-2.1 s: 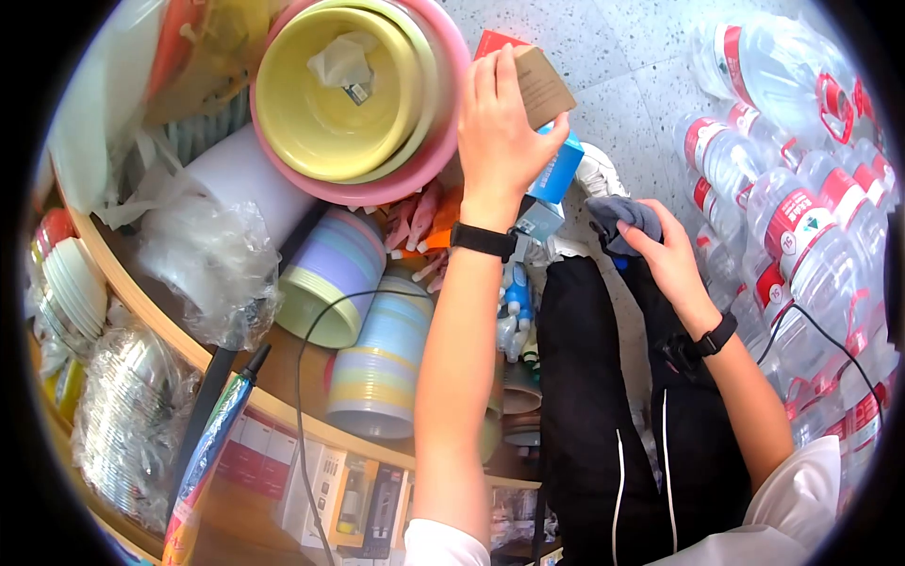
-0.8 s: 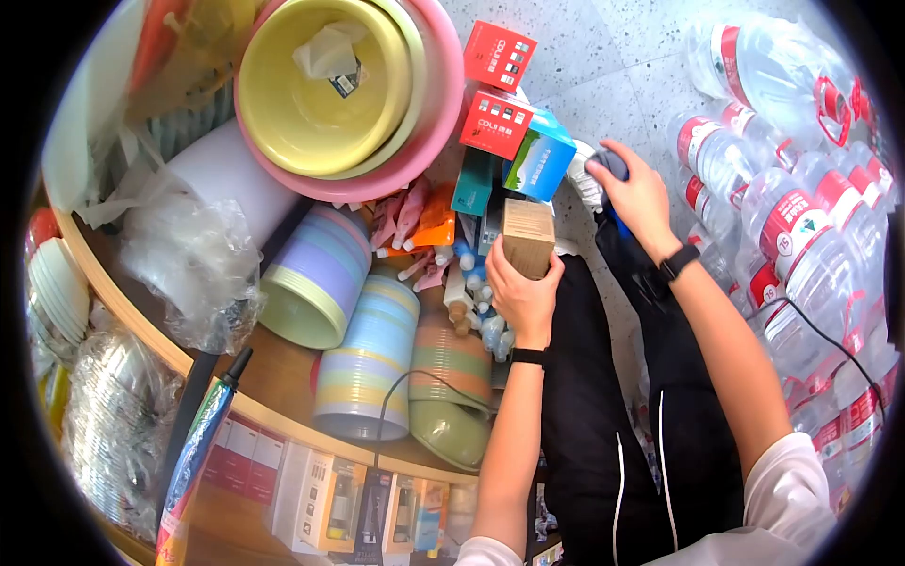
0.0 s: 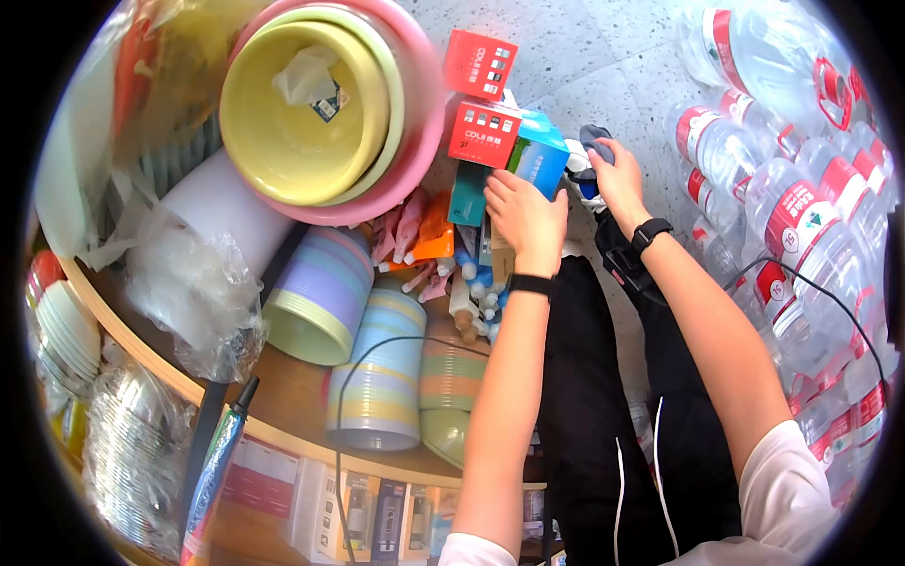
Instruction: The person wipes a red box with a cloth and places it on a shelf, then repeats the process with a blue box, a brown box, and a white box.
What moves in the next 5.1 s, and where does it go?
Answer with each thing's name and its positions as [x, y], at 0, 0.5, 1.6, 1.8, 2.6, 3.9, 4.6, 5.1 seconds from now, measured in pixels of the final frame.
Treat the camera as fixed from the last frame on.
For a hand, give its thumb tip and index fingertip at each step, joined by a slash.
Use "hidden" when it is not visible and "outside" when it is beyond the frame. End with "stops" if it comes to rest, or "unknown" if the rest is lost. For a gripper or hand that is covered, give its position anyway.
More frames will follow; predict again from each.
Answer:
blue box with cow picture: [539, 156] [545, 140] [486, 423] [491, 460] [456, 465] [436, 453] [423, 486] [415, 519]
gray and blue cloth: [594, 149] [607, 138] [448, 384] [473, 394] [479, 445] [488, 445] [444, 456] [446, 475]
left hand: [557, 188]/[495, 168] [558, 172]/[503, 160] [545, 386]/[454, 373] [533, 439]/[451, 419] [497, 459]/[440, 446] [469, 450]/[434, 430] [450, 481]/[420, 450] [395, 530]/[407, 453]
right hand: [590, 147]/[596, 138] [606, 132]/[607, 127] [514, 413]/[483, 370] [515, 402]/[492, 371] [527, 480]/[500, 474] [499, 476]/[497, 458] [463, 472]/[453, 449] [463, 502]/[442, 449]

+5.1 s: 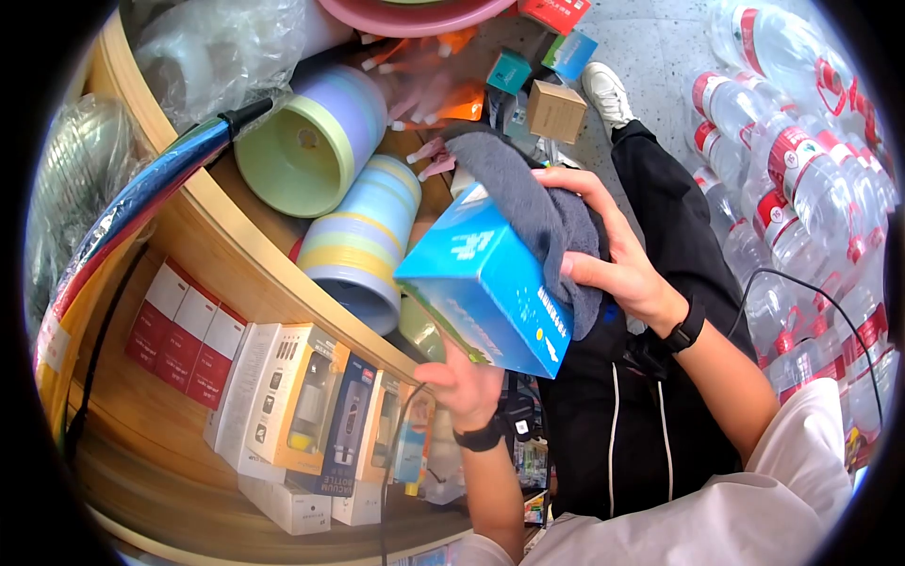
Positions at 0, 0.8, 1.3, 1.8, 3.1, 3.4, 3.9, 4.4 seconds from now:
blue box with cow picture: [485, 280] [481, 303] [504, 279] [485, 263] [476, 215] [454, 221] [464, 229] [483, 275]
gray and blue cloth: [537, 212] [525, 285] [551, 318] [577, 240] [542, 196] [479, 177] [556, 199] [523, 259]
left hand: [403, 365]/[419, 274] [438, 338]/[440, 244] [450, 322]/[450, 242] [427, 306]/[457, 252] [441, 248]/[487, 195] [428, 261]/[462, 210] [409, 279]/[461, 207] [420, 332]/[459, 290]
right hand: [557, 262]/[537, 172] [548, 329]/[552, 281] [566, 356]/[539, 326] [579, 256]/[583, 230] [560, 261]/[542, 191] [517, 267]/[491, 210] [558, 194]/[527, 142] [535, 171]/[501, 194]

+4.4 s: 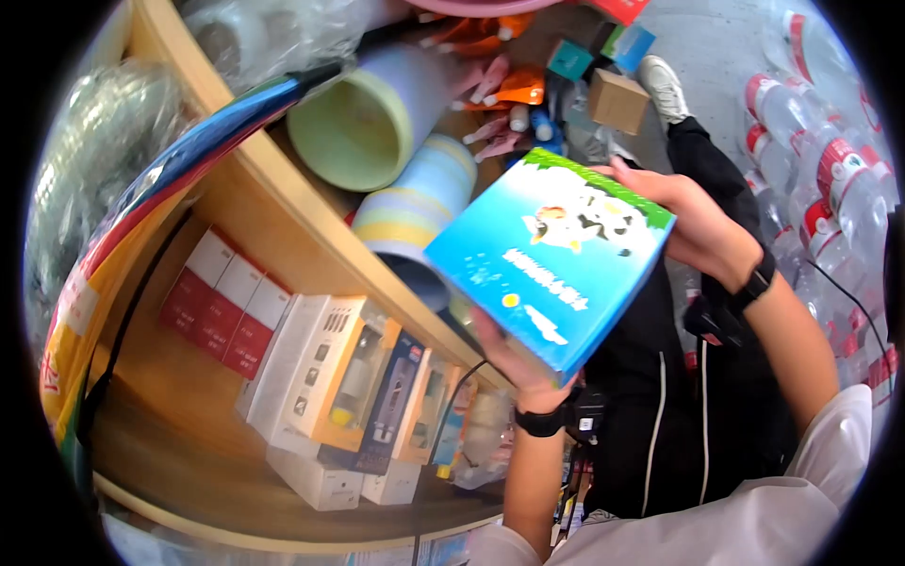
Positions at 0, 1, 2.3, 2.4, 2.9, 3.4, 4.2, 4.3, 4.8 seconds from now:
blue box with cow picture: [552, 258] [383, 428] [207, 416] [209, 416] [209, 399] [211, 393] [204, 398] [204, 400] [215, 397]
gray and blue cloth: [612, 240] [498, 419] [208, 379] [211, 380] [247, 390] [279, 327] [260, 344] [264, 337] [357, 195]
left hand: [479, 312]/[520, 272] [348, 525]/[349, 405] [210, 450]/[203, 439] [210, 446]/[204, 439] [209, 429]/[208, 429] [238, 432]/[194, 444] [226, 490]/[214, 461] [225, 490]/[211, 458] [297, 432]/[262, 375]
right hand: [614, 156]/[576, 177] [480, 496]/[417, 274] [208, 409]/[201, 371] [209, 409]/[201, 369] [215, 397]/[220, 359] [230, 385]/[226, 351] [234, 416]/[210, 406] [238, 413]/[217, 401] [370, 270]/[303, 149]

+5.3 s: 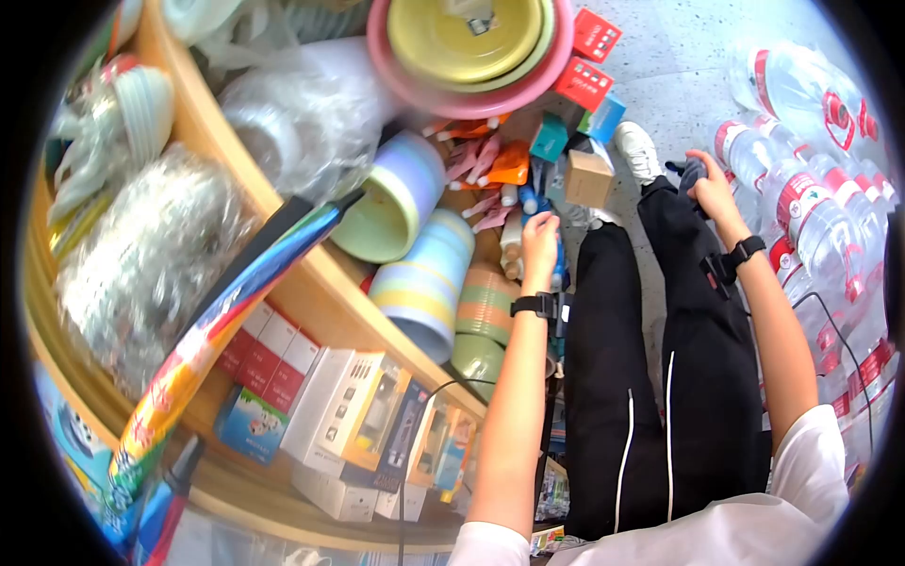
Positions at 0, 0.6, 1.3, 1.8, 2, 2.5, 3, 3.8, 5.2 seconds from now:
blue box with cow picture: [604, 119] [604, 119] [604, 108] [608, 106] [633, 107] [667, 168] [583, 237] [606, 374] [530, 365]
gray and blue cloth: [690, 177] [689, 169] [683, 132] [683, 126] [693, 120] [672, 106] [609, 207] [576, 330] [563, 327]
left hand: [555, 212]/[551, 209] [625, 138]/[592, 121] [628, 124]/[584, 102] [622, 121]/[591, 96] [641, 125]/[615, 94] [690, 182]/[654, 132] [622, 265]/[569, 223] [577, 435]/[534, 362] [546, 419]/[494, 386]
right hand: [696, 185]/[685, 150] [692, 177]/[687, 145] [684, 134]/[682, 115] [683, 127]/[681, 108] [693, 118]/[699, 100] [679, 127]/[670, 99] [620, 252]/[601, 214] [578, 313]/[564, 332] [572, 382]/[566, 325]

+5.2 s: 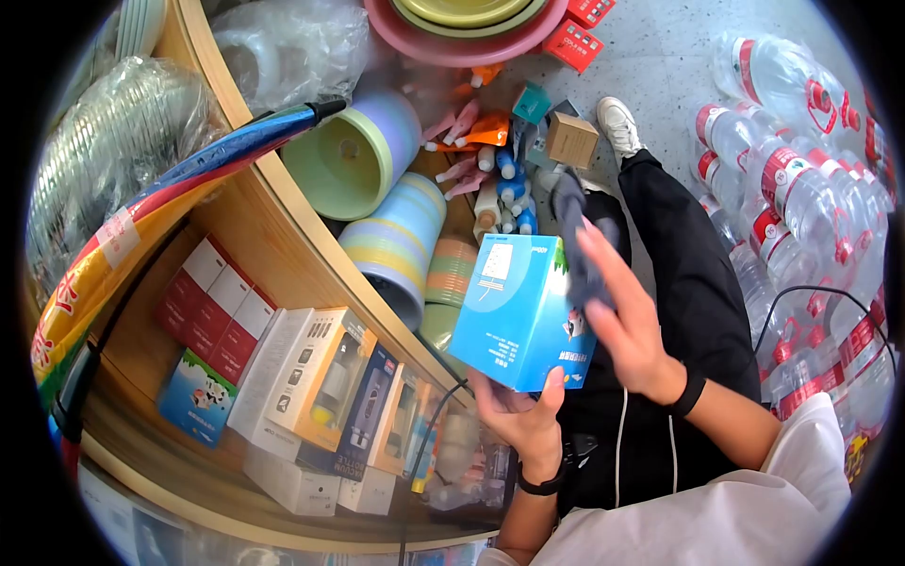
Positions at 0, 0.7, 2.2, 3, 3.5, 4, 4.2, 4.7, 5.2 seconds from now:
blue box with cow picture: [523, 311] [527, 315] [539, 354] [489, 341] [404, 321] [171, 349] [164, 366] hidden hidden
gray and blue cloth: [575, 241] [593, 255] [635, 341] [585, 302] [512, 293] [255, 347] [214, 342] hidden hidden
left hand: [554, 366]/[483, 333] [560, 371]/[496, 331] [479, 398]/[499, 358] [522, 417]/[413, 355] [474, 385]/[334, 367] [246, 378]/[151, 389] [259, 420]/[186, 440] [327, 463]/[277, 456] [332, 465]/[285, 455]
right hand: [588, 311]/[580, 238] [590, 233]/[562, 235] [601, 303]/[580, 320] [629, 371]/[507, 240] [474, 232]/[446, 263] [169, 266]/[192, 286] [135, 278]/[150, 307] [118, 336]/[138, 305] [122, 352]/[143, 311]

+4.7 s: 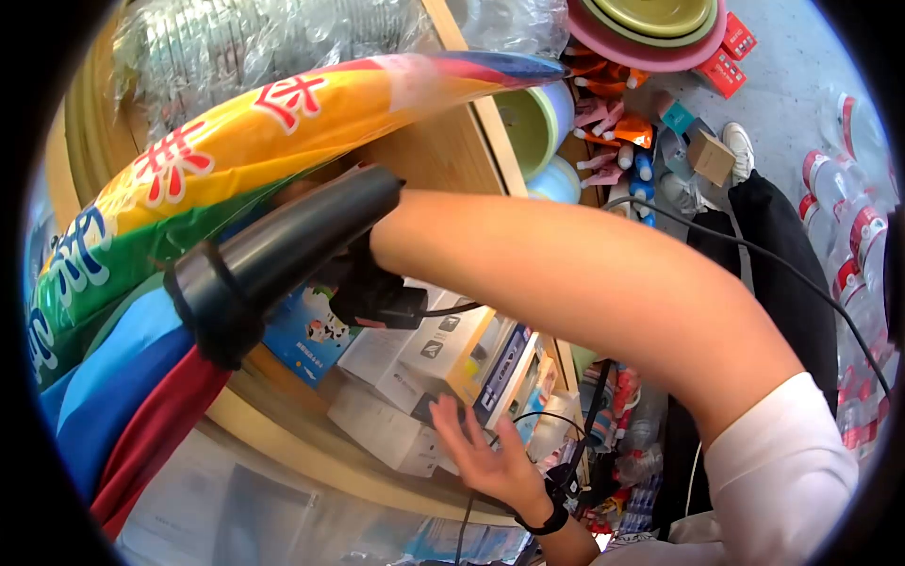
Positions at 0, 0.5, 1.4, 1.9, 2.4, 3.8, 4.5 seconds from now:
blue box with cow picture: hidden hidden hidden hidden [274, 311] [279, 290] [279, 290]
gray and blue cloth: hidden hidden hidden hidden hidden [799, 168] outside
left hand: [497, 416]/[429, 405] [490, 420]/[430, 405] [493, 406]/[441, 385] [485, 408]/[437, 389] [486, 407]/[432, 386] [711, 179]/[705, 178] [737, 158]/[686, 148]
right hand: [246, 238]/[272, 212] [246, 258]/[277, 221] [270, 269]/[279, 198] [278, 264]/[261, 209] [290, 268]/[264, 248] [796, 137]/[796, 134] outside

